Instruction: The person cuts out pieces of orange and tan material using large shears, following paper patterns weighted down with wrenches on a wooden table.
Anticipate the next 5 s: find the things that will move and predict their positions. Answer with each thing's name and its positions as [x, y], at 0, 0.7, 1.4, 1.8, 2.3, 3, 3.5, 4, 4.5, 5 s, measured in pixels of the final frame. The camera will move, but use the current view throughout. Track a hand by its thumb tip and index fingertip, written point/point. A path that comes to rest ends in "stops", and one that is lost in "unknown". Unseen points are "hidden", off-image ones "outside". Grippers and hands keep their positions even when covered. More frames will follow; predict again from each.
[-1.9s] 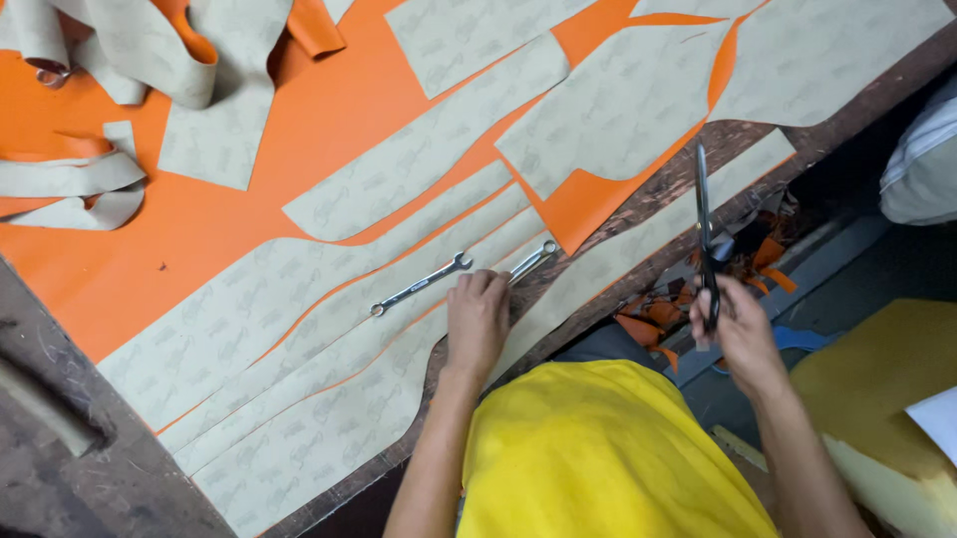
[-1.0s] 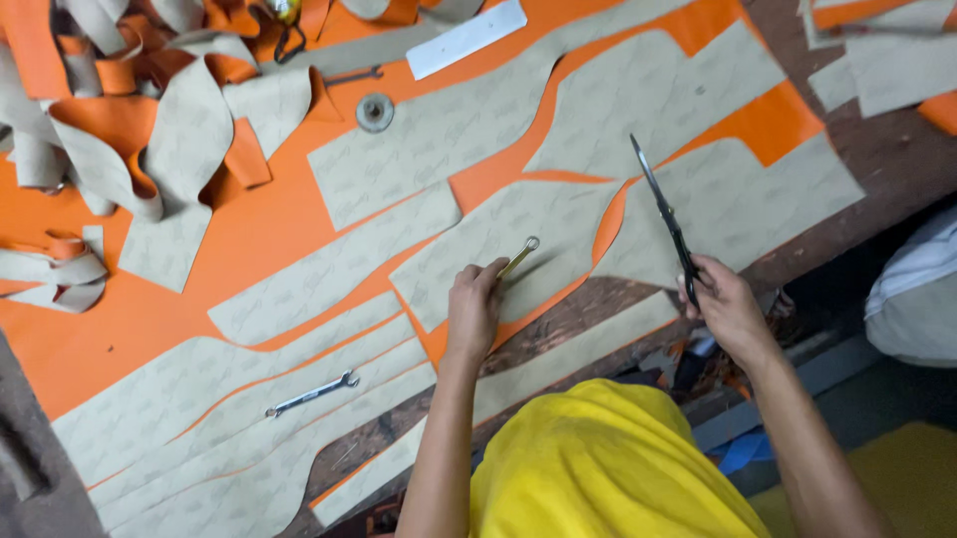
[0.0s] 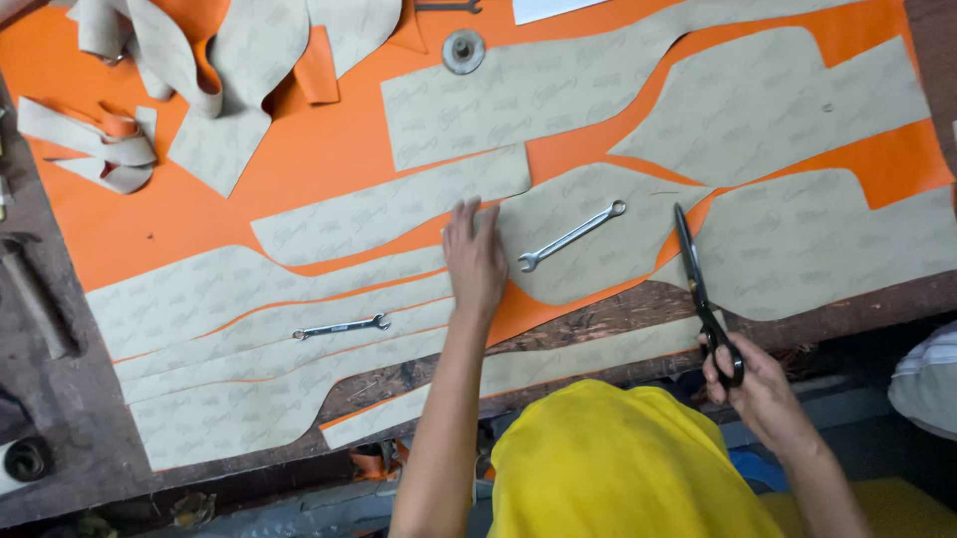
large black shears: [700, 296] [693, 329] [676, 331] [670, 370] [661, 359] [653, 363] [655, 370] [670, 357] [674, 358] [693, 341]
round metal disc weight: [464, 51] [464, 51] [464, 51] [464, 51] outside [462, 4] stops
left hand: [495, 235]/[495, 204] [469, 146]/[465, 115] [545, 120]/[540, 77] [547, 111]/[546, 70] [446, 52]/[461, 11] [594, 83]/[618, 45] [605, 84]/[612, 36] [595, 94]/[606, 46] [511, 160]/[504, 121] [532, 204]/[549, 166]
right hand: [722, 350]/[699, 342] [703, 378]/[686, 368] [680, 379]/[667, 368] [674, 422]/[661, 409] [665, 410]/[653, 399] [662, 412]/[644, 392] [652, 422]/[642, 396] [670, 415]/[660, 392] [676, 424]/[657, 410] [691, 392]/[672, 379]

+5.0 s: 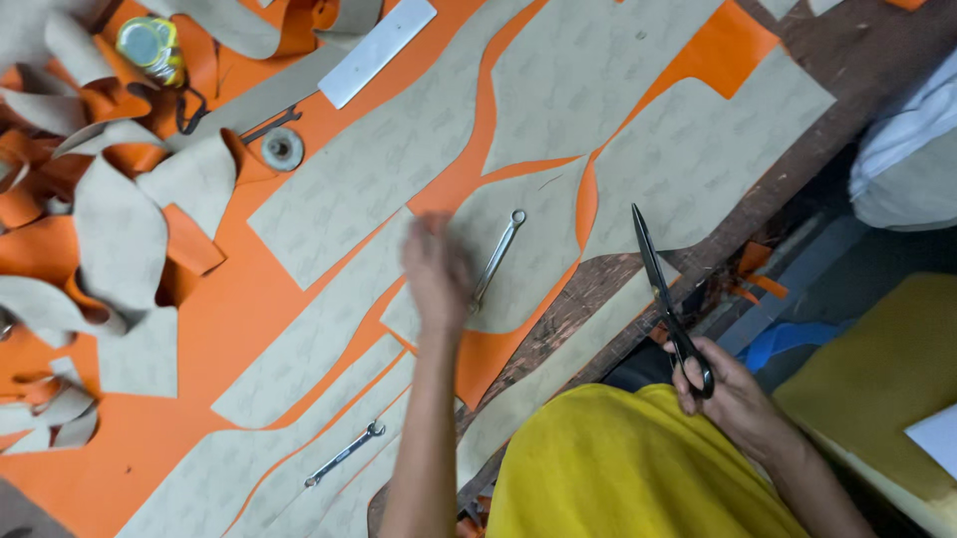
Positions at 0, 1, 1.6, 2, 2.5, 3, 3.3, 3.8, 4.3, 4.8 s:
large black shears: [665, 306] [665, 288] [662, 273] [666, 263] [652, 261] [638, 256] [630, 244] [617, 236] [675, 284] [608, 262]
silver combination wrench: [498, 259] [498, 259] [498, 259] [498, 259] [498, 259] [466, 245] [454, 237] [447, 244] stops
round metal disc weight: [281, 148] [281, 148] [281, 148] [281, 148] [281, 148] [281, 148] [281, 148] [281, 148] [280, 155] [387, 287]
left hand: [451, 259]/[445, 218] [513, 255]/[468, 221] [522, 265]/[478, 218] [526, 268]/[480, 225] [523, 265]/[474, 225] [480, 276]/[469, 263] [458, 262]/[459, 249] [328, 209]/[316, 187] [299, 162]/[299, 166] [413, 296]/[402, 285]
right hand: [687, 359]/[665, 352] [690, 342]/[666, 335] [689, 329]/[666, 318] [693, 310]/[669, 308] [680, 306]/[658, 304] [672, 297]/[652, 298] [660, 284]/[642, 285] [645, 276]/[629, 271] [704, 322]/[681, 320] [639, 316]/[621, 306]

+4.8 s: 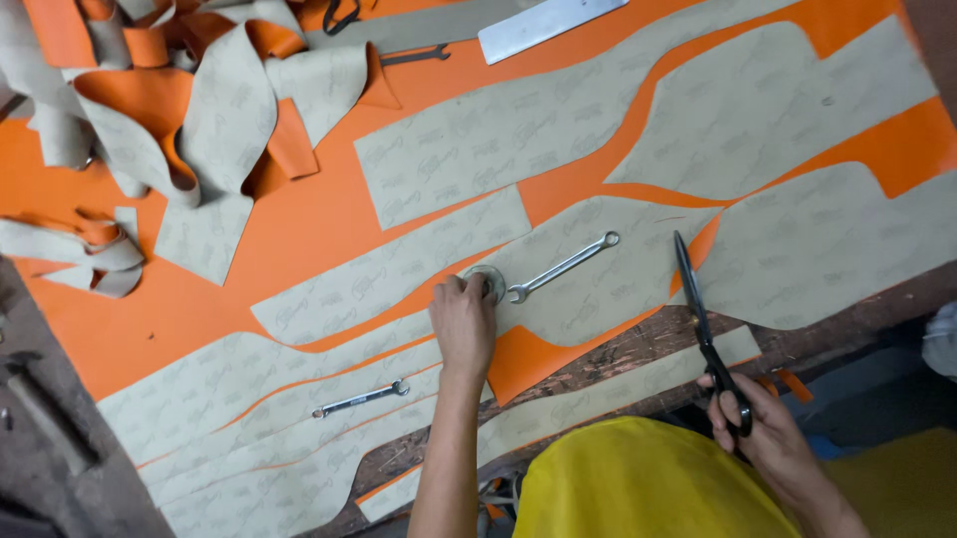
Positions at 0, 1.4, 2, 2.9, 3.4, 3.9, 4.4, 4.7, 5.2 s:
large black shears: [704, 335] [643, 398] [634, 398] [632, 376] [622, 373] [615, 352] [629, 320] [626, 310] [627, 297]
round metal disc weight: [484, 285] [465, 287] stops
left hand: [490, 297]/[482, 282] [636, 278]/[645, 247] [630, 279]/[639, 246] [630, 276]/[640, 245] [613, 250]/[661, 221] [618, 247]/[673, 213] [622, 255]/[673, 215] stops
right hand: [723, 403]/[701, 384] [652, 461]/[629, 438] [637, 455]/[618, 434] [624, 436]/[616, 413] [608, 425]/[597, 407] [597, 398]/[583, 382] [602, 368]/[586, 353] [593, 351]/[571, 364] [592, 334]/[570, 335]

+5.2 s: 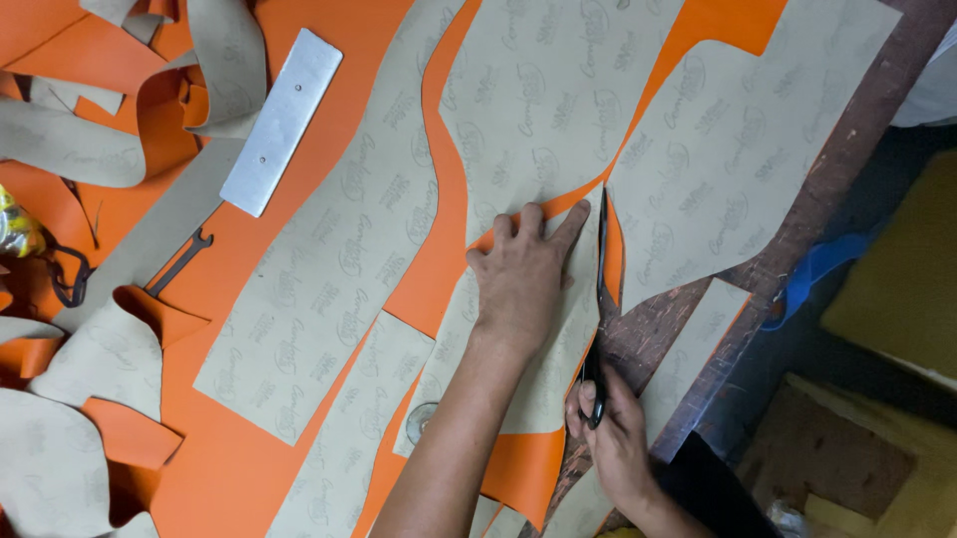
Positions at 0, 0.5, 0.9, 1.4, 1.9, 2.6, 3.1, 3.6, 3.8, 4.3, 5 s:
large black shears: [600, 306] [599, 297] [599, 298] [601, 296] [665, 303] [828, 37] outside outside outside [791, 13] [754, 39]
left hand: [561, 284]/[581, 203] [563, 278]/[583, 198] [562, 281]/[582, 201] [563, 286]/[581, 207] [566, 279]/[586, 217] [658, 217]/[654, 170] [681, 185]/[596, 161] [679, 187]/[593, 161] [686, 180]/[587, 171] [698, 165]/[585, 171] [700, 160]/[579, 181]
right hand: [589, 381]/[570, 387] [589, 368]/[570, 376] [585, 369]/[569, 372] [590, 367]/[572, 369] [704, 358]/[666, 357] outside/[891, 13] outside outside outside outside [864, 1]/[824, 28]

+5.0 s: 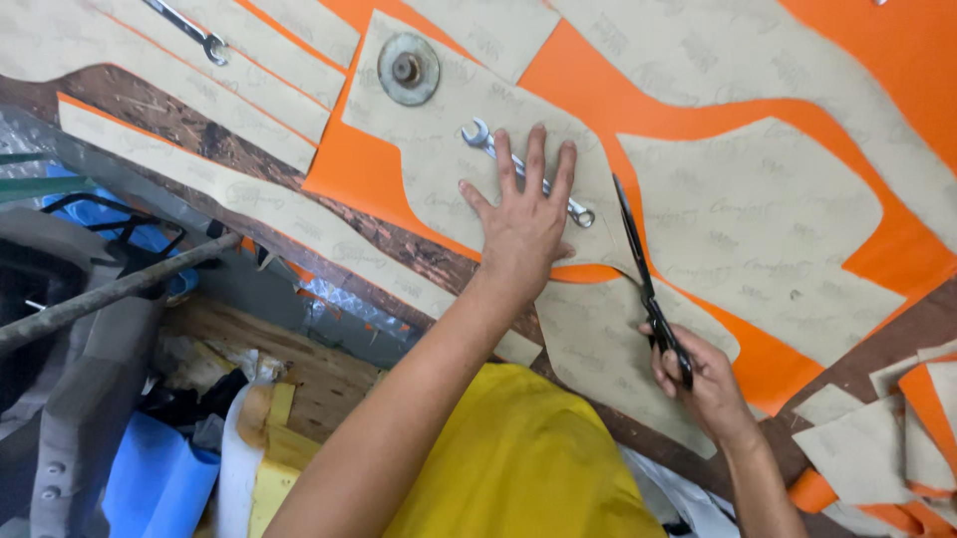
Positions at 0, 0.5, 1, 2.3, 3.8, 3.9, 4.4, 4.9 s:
large black shears: [650, 291] [647, 276] [665, 253] [693, 211] [647, 145] [632, 141] [622, 128] [586, 101]
left hand: [567, 258]/[571, 146] [565, 264]/[567, 152] [566, 240]/[574, 145] [539, 158]/[546, 91] [526, 163]/[493, 110] [527, 164]/[493, 110] [466, 119]/[427, 57] [439, 94]/[375, 35]
right hand: [665, 354]/[643, 333] [666, 342]/[646, 323] [701, 313]/[677, 295] [752, 261]/[713, 241] [706, 187]/[681, 176] [689, 179]/[666, 171] [681, 159]/[652, 159] [637, 133]/[617, 135]

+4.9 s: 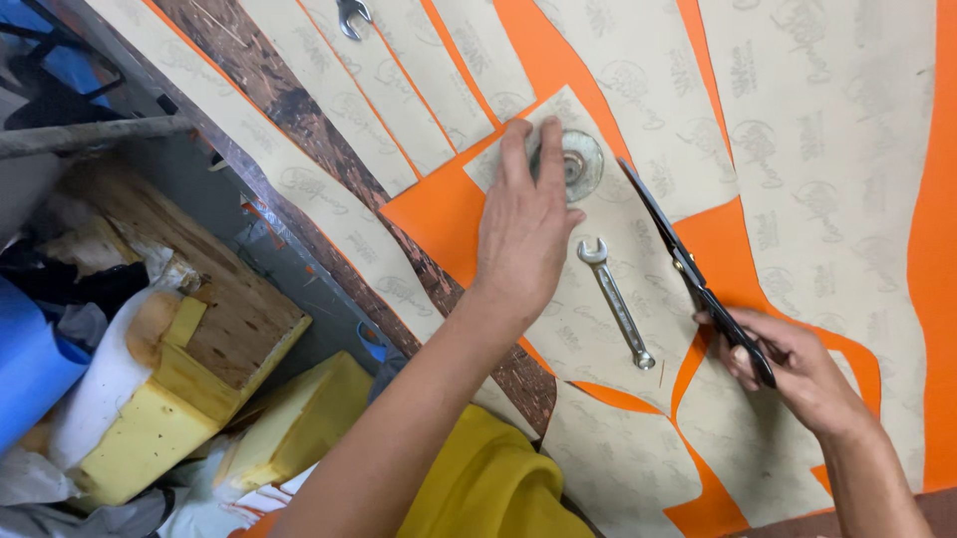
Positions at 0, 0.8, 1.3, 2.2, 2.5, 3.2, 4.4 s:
large black shears: [694, 276] [682, 239] [676, 226] [738, 334] [654, 441] [637, 422] [615, 404]
left hand: [577, 216]/[551, 121] [582, 214]/[553, 121] [585, 221]/[557, 129] [575, 203]/[568, 120] [575, 324]/[583, 288] [568, 345]/[592, 288] [554, 313]/[585, 276]
right hand: [731, 353]/[704, 327] [723, 315]/[694, 286] [719, 306]/[690, 280] [757, 428]/[740, 392] [695, 515]/[676, 482] [669, 488]/[656, 457] [640, 471]/[627, 440]

